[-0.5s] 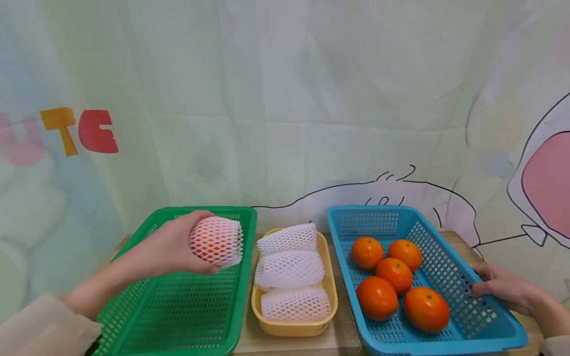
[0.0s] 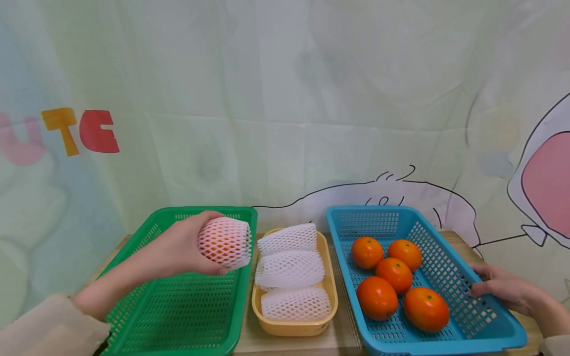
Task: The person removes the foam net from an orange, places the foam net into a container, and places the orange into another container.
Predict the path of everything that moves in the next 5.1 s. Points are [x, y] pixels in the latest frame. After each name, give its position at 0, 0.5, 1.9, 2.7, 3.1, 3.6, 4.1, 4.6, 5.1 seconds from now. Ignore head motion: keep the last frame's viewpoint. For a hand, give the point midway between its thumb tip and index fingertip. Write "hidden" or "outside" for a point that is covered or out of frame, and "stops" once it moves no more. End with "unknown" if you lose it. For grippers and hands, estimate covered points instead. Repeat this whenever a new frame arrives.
orange: [220, 241] [228, 240] [248, 241] [256, 242] [259, 243] [262, 244] [268, 244] [276, 243] [285, 242]
white foam net: [225, 242] [233, 241] [251, 241] [259, 242] [262, 243] [266, 244] [271, 244] [280, 243] [290, 242]
left hand: [219, 242] [225, 242] [245, 243] [251, 244] [255, 245] [259, 246] [265, 245] [273, 244] [282, 242]

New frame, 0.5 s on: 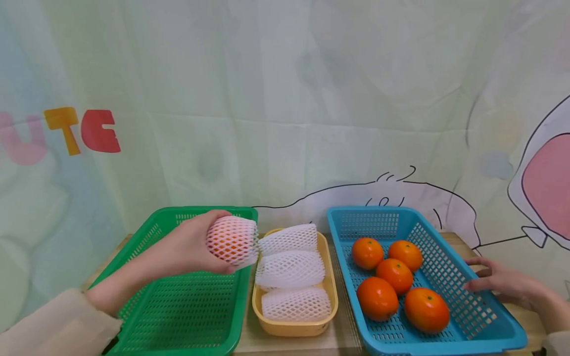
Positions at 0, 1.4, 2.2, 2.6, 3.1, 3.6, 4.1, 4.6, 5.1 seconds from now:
orange: [229, 240] [248, 241] [256, 242] [260, 243] [263, 244] [269, 244] [277, 243] [286, 242] [294, 239]
white foam net: [233, 241] [252, 241] [260, 242] [263, 243] [266, 244] [271, 244] [280, 243] [290, 242] [297, 239]
left hand: [226, 242] [245, 243] [252, 244] [256, 245] [260, 246] [266, 245] [274, 244] [283, 242] [291, 237]

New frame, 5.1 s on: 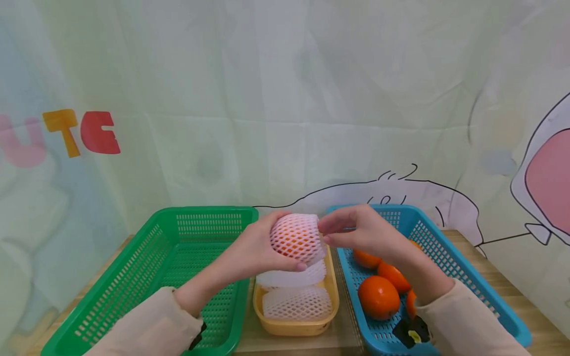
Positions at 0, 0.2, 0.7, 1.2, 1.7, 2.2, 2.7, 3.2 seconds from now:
orange: [294, 238] [297, 237] [303, 230] [310, 231] [324, 230] [345, 227] [356, 222] [361, 245]
white foam net: [297, 238] [299, 237] [301, 228] [305, 231] [306, 230] [300, 227] [301, 275] [300, 278]
left hand: [291, 237] [293, 236] [295, 225] [301, 230] [291, 234] [275, 228] [291, 286] [291, 299]
right hand: [309, 233] [305, 231] [299, 223] [298, 226] [311, 224] [331, 220] [344, 215] [343, 241]

